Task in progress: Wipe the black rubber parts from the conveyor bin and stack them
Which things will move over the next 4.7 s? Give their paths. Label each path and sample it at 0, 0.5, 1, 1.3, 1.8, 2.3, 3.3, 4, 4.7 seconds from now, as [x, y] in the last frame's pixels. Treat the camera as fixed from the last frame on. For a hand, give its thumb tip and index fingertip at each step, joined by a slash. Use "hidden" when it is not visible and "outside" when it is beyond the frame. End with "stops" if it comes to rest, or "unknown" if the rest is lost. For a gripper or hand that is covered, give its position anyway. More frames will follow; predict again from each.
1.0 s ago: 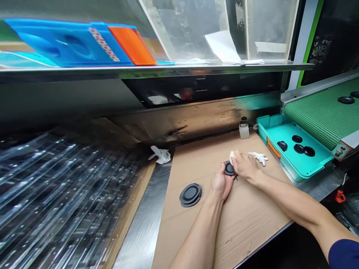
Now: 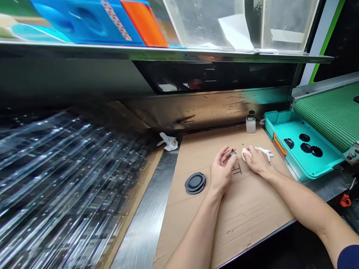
round black rubber part: [233, 154] [236, 160] [236, 159] [232, 159] [232, 160] [232, 162] [237, 171] [238, 173] [227, 163]
cream wiping pad: [245, 154] [245, 159] [245, 164] [245, 167] stops
small white swab: hidden hidden hidden hidden [247, 145] [243, 147] [237, 163] [238, 163] hidden
left hand: [235, 156]/[230, 147] [245, 164]/[228, 146] [246, 163]/[230, 145] [244, 162]/[228, 146] [244, 160]/[218, 143] [227, 151]/[235, 152] [237, 160]/[240, 174] [237, 161]/[241, 172] [224, 158]/[234, 157]
right hand: [245, 153]/[248, 151] [243, 165]/[245, 163] [243, 163]/[244, 162] [252, 146]/[255, 145] [248, 146]/[247, 147] [244, 150]/[242, 149] [239, 164]/[241, 167] [240, 164]/[242, 168] [252, 152]/[252, 151]

